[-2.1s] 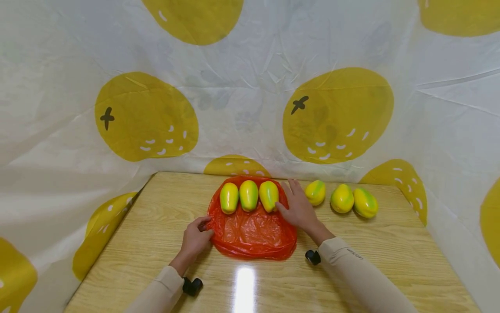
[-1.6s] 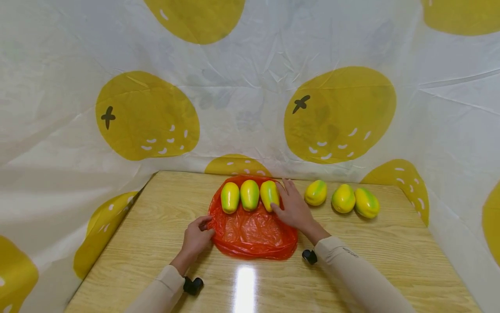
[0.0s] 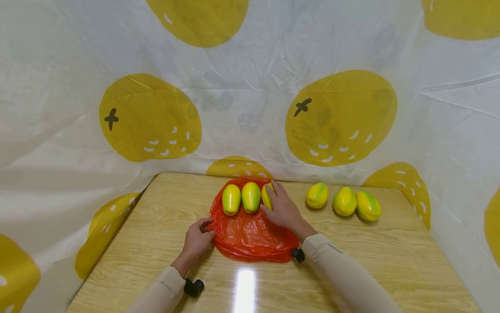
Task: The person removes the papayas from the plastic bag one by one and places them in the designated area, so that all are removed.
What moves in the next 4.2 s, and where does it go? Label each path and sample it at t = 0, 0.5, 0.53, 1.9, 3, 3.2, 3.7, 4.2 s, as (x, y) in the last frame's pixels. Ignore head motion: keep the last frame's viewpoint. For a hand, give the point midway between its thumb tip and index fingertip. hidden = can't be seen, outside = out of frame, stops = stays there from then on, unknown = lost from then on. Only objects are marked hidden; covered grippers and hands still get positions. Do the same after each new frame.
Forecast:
yellow-green papaya: (270, 198) (271, 198) (271, 198) (271, 196) (276, 196) (277, 197) (281, 198) (286, 200)
right hand: (269, 196) (270, 195) (269, 196) (274, 195) (279, 196) (280, 197) (285, 199) (290, 201)

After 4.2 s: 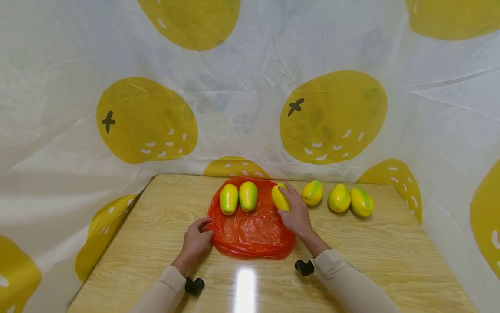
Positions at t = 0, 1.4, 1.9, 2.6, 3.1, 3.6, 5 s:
yellow-green papaya: (281, 198) (291, 200) (296, 202) (301, 204) (307, 206) (312, 208) (329, 213)
right hand: (285, 199) (295, 203) (299, 204) (305, 207) (311, 208) (317, 210) (333, 215)

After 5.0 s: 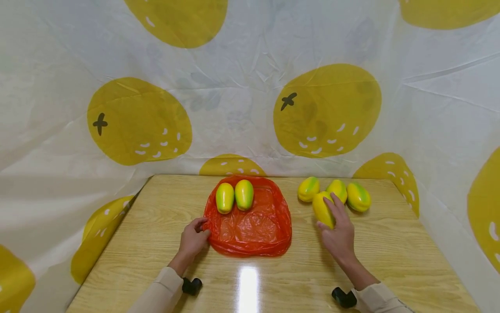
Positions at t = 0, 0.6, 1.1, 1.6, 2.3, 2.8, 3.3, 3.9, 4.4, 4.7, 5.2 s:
yellow-green papaya: (325, 210) (334, 213) (342, 215) (348, 217) (352, 220) (356, 223) (359, 224) (362, 226) stops
right hand: (328, 212) (338, 213) (347, 216) (352, 218) (357, 219) (359, 222) (362, 224) (366, 224) stops

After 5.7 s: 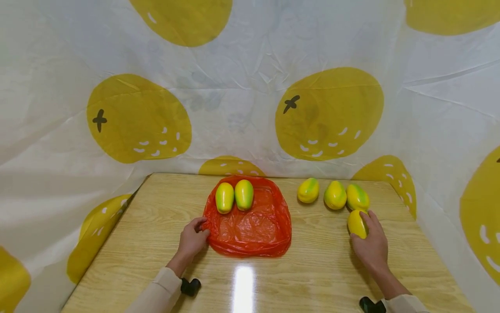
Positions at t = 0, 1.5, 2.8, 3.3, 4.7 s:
right hand: (366, 224) (344, 215) (308, 207) (300, 206) (278, 204)

